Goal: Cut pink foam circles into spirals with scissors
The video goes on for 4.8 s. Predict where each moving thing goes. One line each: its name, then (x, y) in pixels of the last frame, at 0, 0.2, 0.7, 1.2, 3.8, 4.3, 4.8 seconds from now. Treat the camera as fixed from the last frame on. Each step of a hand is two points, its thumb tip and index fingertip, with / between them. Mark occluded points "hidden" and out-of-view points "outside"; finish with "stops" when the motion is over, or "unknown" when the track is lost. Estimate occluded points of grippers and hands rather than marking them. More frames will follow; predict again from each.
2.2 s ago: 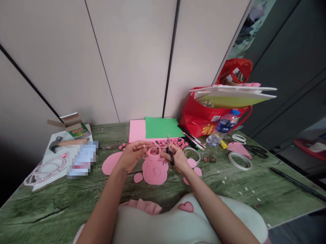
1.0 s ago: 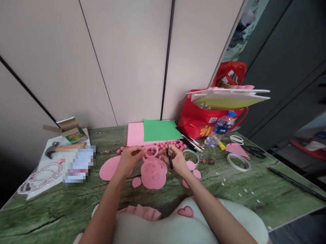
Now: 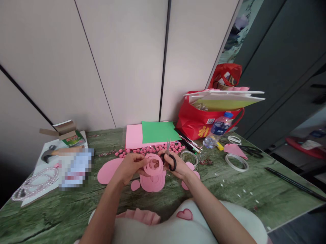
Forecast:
black-handled scissors: (169, 156) (168, 158) (171, 164) (174, 152) (163, 172) (163, 180) (163, 170)
pink foam spiral: (153, 165) (154, 169) (154, 170) (161, 160) (150, 174) (150, 174) (152, 172)
left hand: (151, 160)/(150, 165) (153, 165)/(149, 169) (147, 178)/(151, 158) (153, 167)/(156, 165) unknown
right hand: (164, 155)/(160, 154) (159, 166)/(158, 156) (162, 173)/(162, 164) (164, 157)/(164, 149) (158, 184)/(158, 168) (164, 187)/(157, 175) (158, 177)/(157, 164)

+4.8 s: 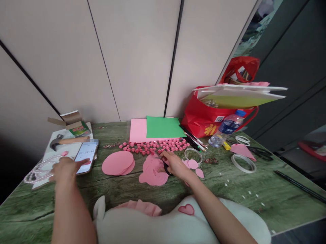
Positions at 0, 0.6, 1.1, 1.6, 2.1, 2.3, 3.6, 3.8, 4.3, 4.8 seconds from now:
black-handled scissors: (166, 165) (165, 163) (168, 157) (171, 155) (170, 155) (170, 155) (174, 151) stops
pink foam circle: (117, 163) (117, 163) (117, 163) (117, 163) (117, 163) (118, 162) (158, 150) stops
left hand: (91, 157)/(69, 156) (100, 147)/(72, 147) (101, 148)/(85, 148) (83, 146)/(90, 151) (127, 168)/(124, 160) (131, 171)/(128, 162) (148, 145)/(147, 150) (110, 138)/(99, 133) (100, 147)/(75, 144) (103, 144)/(78, 138)
right hand: (160, 171)/(160, 158) (159, 166)/(161, 157) (161, 156)/(164, 152) (162, 154)/(166, 149) (162, 155)/(165, 150) (162, 155)/(165, 150) (164, 153)/(165, 148) stops

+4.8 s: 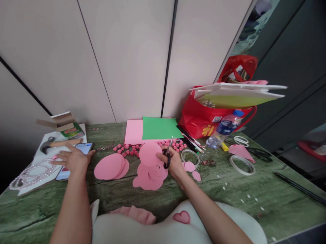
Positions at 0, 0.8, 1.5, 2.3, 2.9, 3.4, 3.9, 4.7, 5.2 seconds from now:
black-handled scissors: (168, 154) (166, 162) (170, 165) (159, 180) (159, 179) (160, 179) (161, 179) stops
pink foam circle: (151, 155) (139, 162) (148, 165) (142, 162) (142, 162) (143, 163) (145, 164) (144, 162) (145, 160)
left hand: (95, 147)/(68, 141) (141, 164)/(140, 161) (153, 170)/(151, 164) (148, 166)/(147, 163) (150, 167)/(151, 170) (150, 168)/(151, 171) stops
right hand: (158, 155)/(160, 150) (156, 167)/(156, 156) (159, 168)/(162, 161) (152, 193)/(151, 177) (151, 189)/(157, 179) (151, 189)/(156, 179) (152, 192)/(154, 176) (151, 189)/(157, 179) (151, 185)/(157, 178)

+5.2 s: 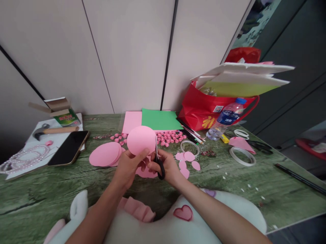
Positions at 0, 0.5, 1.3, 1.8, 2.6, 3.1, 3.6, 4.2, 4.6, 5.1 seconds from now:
left hand: (149, 151)/(150, 155) (150, 151)/(149, 159) (151, 152)/(149, 159) (149, 150)/(148, 159) (151, 152)/(148, 161) (150, 152)/(147, 160) (148, 151)/(145, 162) (151, 153)/(148, 159) (151, 152)/(147, 159) (149, 151)/(145, 160)

